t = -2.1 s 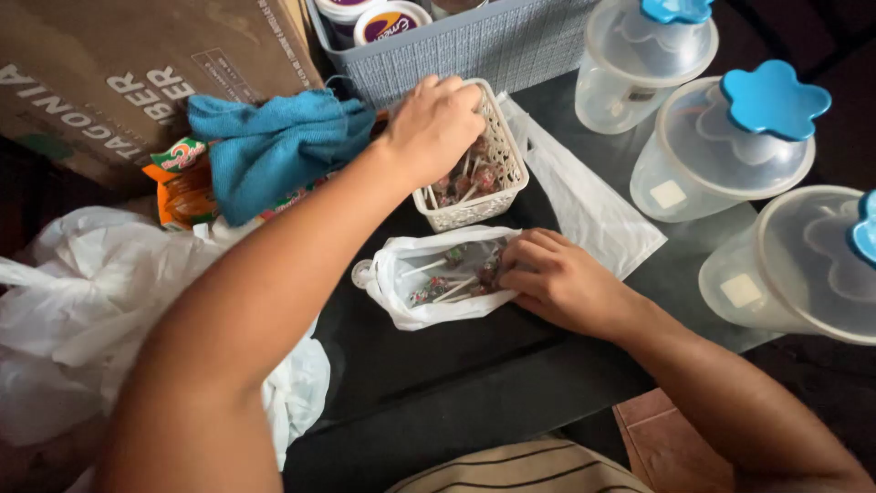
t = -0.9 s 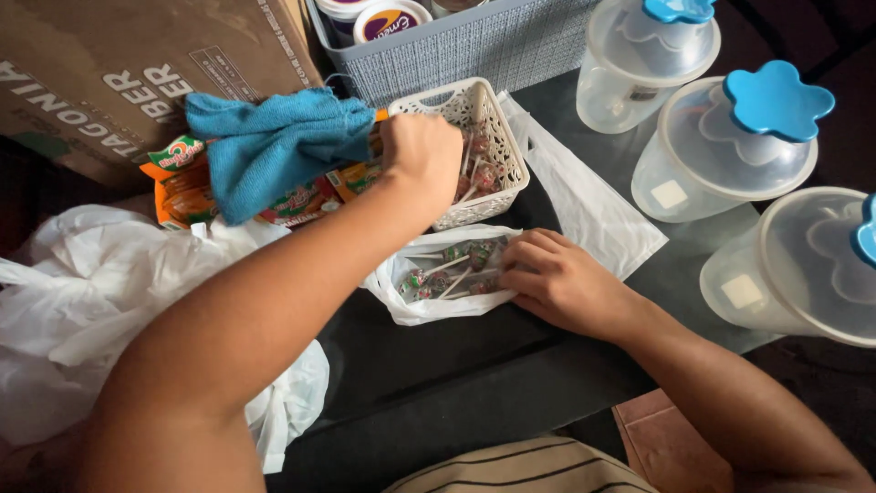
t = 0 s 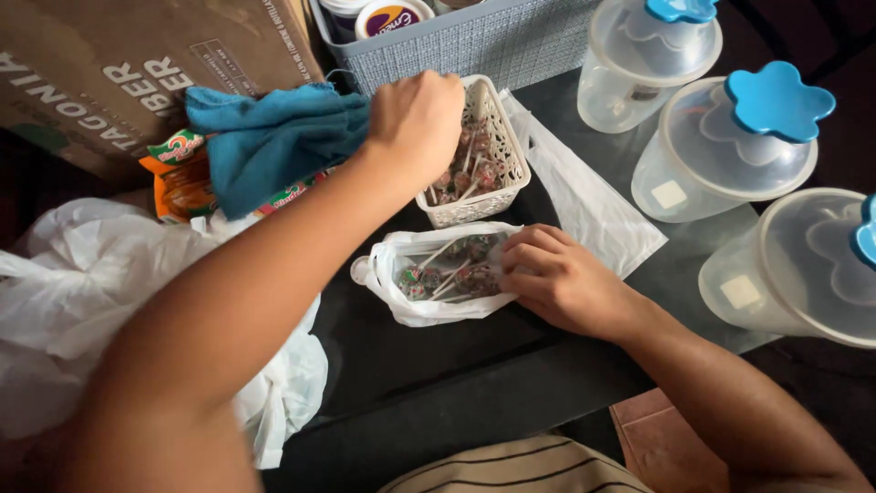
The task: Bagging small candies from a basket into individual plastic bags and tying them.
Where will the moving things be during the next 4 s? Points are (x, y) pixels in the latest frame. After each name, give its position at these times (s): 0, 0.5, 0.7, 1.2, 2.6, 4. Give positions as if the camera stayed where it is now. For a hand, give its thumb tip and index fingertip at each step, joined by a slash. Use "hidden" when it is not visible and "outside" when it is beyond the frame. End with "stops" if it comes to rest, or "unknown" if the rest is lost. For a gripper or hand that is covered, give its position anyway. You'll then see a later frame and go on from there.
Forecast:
white plastic bag of lollipops: (441, 275) (447, 282) (458, 275) (444, 272) stops
left hand: (430, 101)/(438, 118) (480, 188)/(486, 172) (475, 270)/(467, 262) (447, 136)/(448, 147) (487, 161)/(484, 173) (457, 156)/(449, 153)

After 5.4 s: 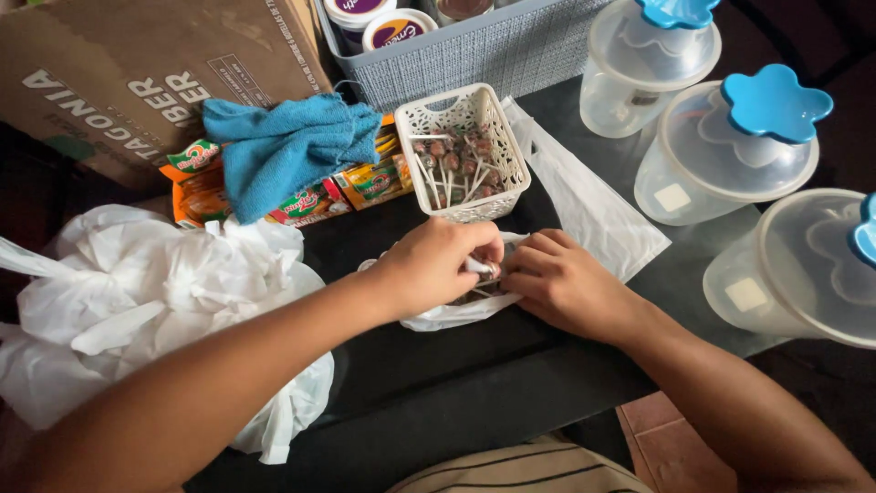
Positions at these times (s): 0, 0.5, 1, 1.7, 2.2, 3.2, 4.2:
white plastic bag of lollipops: (458, 294) (445, 281) (445, 280) (446, 278) (449, 275) (446, 275) (457, 278)
left hand: (476, 271)/(493, 262) (442, 163)/(445, 161) (475, 124)/(462, 134) (463, 158)/(456, 172) (456, 144)/(457, 155) (442, 158)/(432, 168) (431, 268)/(421, 262)

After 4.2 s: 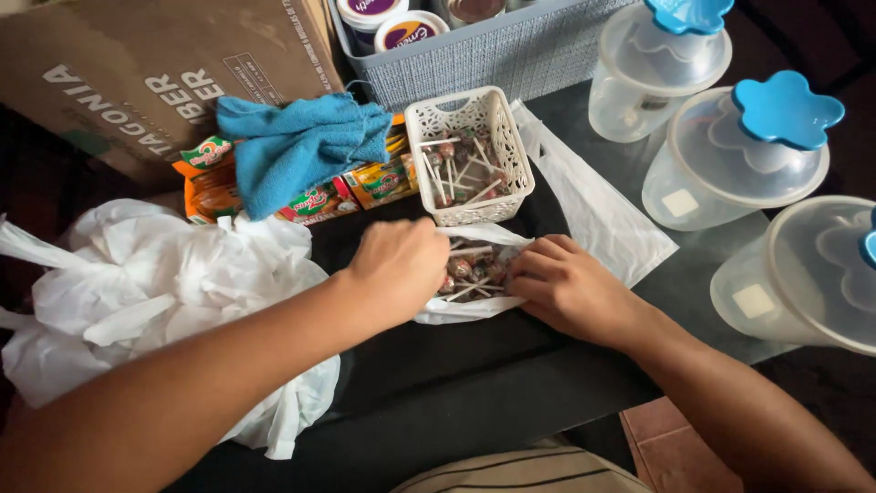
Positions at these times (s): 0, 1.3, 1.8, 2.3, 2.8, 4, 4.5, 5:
white plastic bag of lollipops: (465, 275) (468, 312) (470, 280) (458, 319) (472, 306) (237, 167) (195, 173) (195, 173)
small white plastic bag: (598, 210) (598, 210) (598, 210) (598, 210) (598, 210) (598, 210) (602, 218) (598, 276)
left hand: (439, 264)/(429, 259) (443, 315)/(471, 291) (440, 244)/(429, 253) (448, 245)/(462, 267) (428, 319)/(417, 273) (181, 170)/(214, 172) (338, 322)/(362, 293) (551, 393)/(518, 223)
right hand: (513, 296)/(514, 292) (438, 275)/(435, 265) (457, 237)/(470, 234) (448, 268)/(445, 261) (504, 307)/(508, 305) (540, 288)/(531, 292) (598, 297)/(606, 273) (608, 316)/(580, 291)

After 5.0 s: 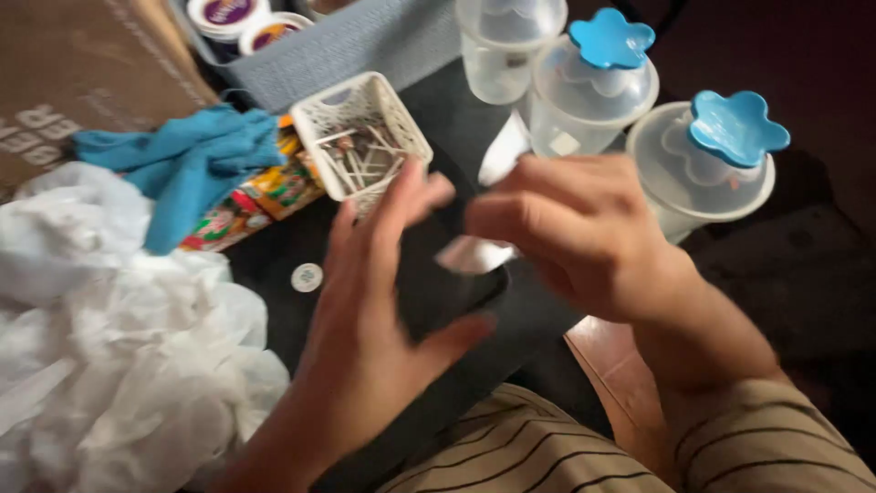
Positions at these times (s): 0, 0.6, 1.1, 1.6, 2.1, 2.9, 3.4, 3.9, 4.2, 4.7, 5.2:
small white plastic bag: (493, 205) (332, 134) (339, 276) (337, 247) (347, 231) (338, 262) (282, 335) (377, 212) (284, 164) (405, 285) (409, 274)
left hand: (485, 325)/(409, 172) (203, 177)/(196, 131) (337, 257)/(317, 263) (306, 214)/(283, 205) (278, 200)/(280, 202) (179, 258)/(190, 268) (216, 195)/(223, 215) (257, 228)/(272, 220) (148, 177)/(160, 165) (370, 279)/(367, 278) (372, 278)/(374, 278)
right hand: (498, 226)/(476, 217) outside/(411, 3) (336, 215)/(274, 123) (319, 181)/(293, 114) (329, 191)/(336, 153) (363, 45)/(376, 65) (347, 299)/(348, 285) (366, 77)/(345, 101) (382, 115)/(366, 104) (411, 274)/(457, 273) (444, 301)/(424, 260)

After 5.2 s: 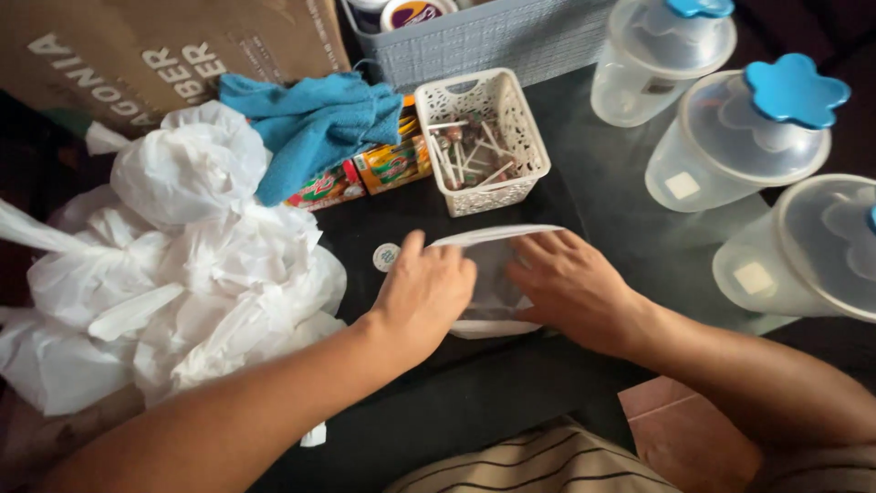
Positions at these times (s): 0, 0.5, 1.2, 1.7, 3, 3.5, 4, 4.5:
small white plastic bag: (493, 281) (484, 267) (493, 260) (486, 254) (487, 253) (485, 251) (516, 258) (486, 253)
wrapped lollipop: hidden hidden hidden hidden (508, 166) (509, 162) (510, 197) (511, 236)
left hand: (458, 276)/(459, 276) (444, 284)/(444, 263) (446, 278)/(461, 268) (507, 166)/(500, 161) (509, 176)/(500, 167) (500, 148)/(508, 161) (511, 257)/(518, 241) (506, 130)/(487, 150)
right hand: (521, 317)/(515, 272) (516, 280)/(519, 279) (523, 297)/(520, 255) (519, 292)/(521, 257) (518, 289)/(523, 255) stops

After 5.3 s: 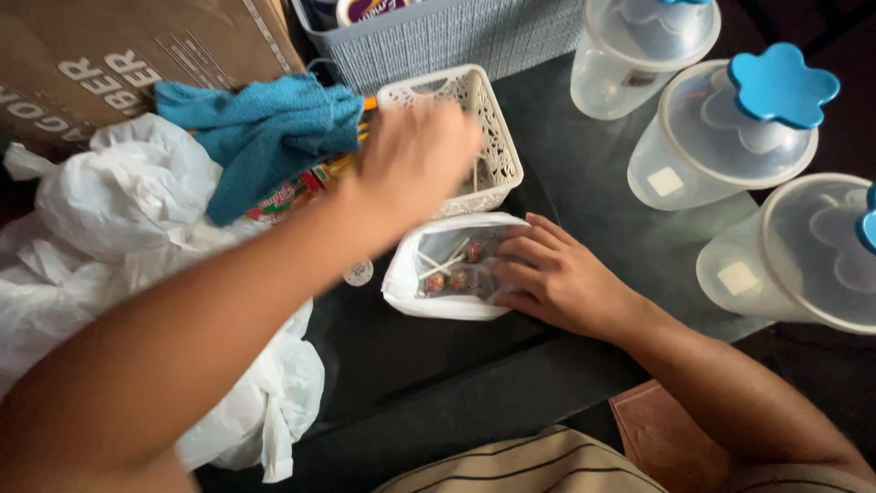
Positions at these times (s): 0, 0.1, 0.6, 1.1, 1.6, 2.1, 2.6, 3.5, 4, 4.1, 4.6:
small white plastic bag: (449, 267) (449, 267) (450, 265) (428, 251) (450, 263) (450, 264) (451, 268) (486, 270) (447, 266) (447, 266) (490, 267)
wrapped lollipop: hidden hidden (502, 185) (490, 220) (478, 253) (478, 253) (478, 253) (478, 253) (478, 253) (478, 253) hidden
wrapped lollipop: hidden hidden hidden hidden hidden (491, 81) (473, 266) (473, 266) (473, 266) (473, 266) hidden
left hand: (461, 157)/(450, 166) (428, 115)/(416, 130) (462, 154)/(427, 187) (497, 270)/(492, 278) (423, 93)/(415, 111) (474, 75)/(472, 76) (471, 135)/(460, 153) (469, 240)/(465, 252) (423, 119)/(419, 127) (416, 119)/(414, 123) (468, 255)/(465, 270)
right hand: (487, 301)/(493, 272) (491, 301)/(483, 267) (491, 299)/(489, 268) (492, 296)/(507, 270) (494, 298)/(492, 264) (493, 297)/(492, 267) (510, 340)/(504, 283) (508, 301)/(497, 276) (503, 307)/(504, 279) (504, 307)/(506, 277) (509, 279)/(509, 282)

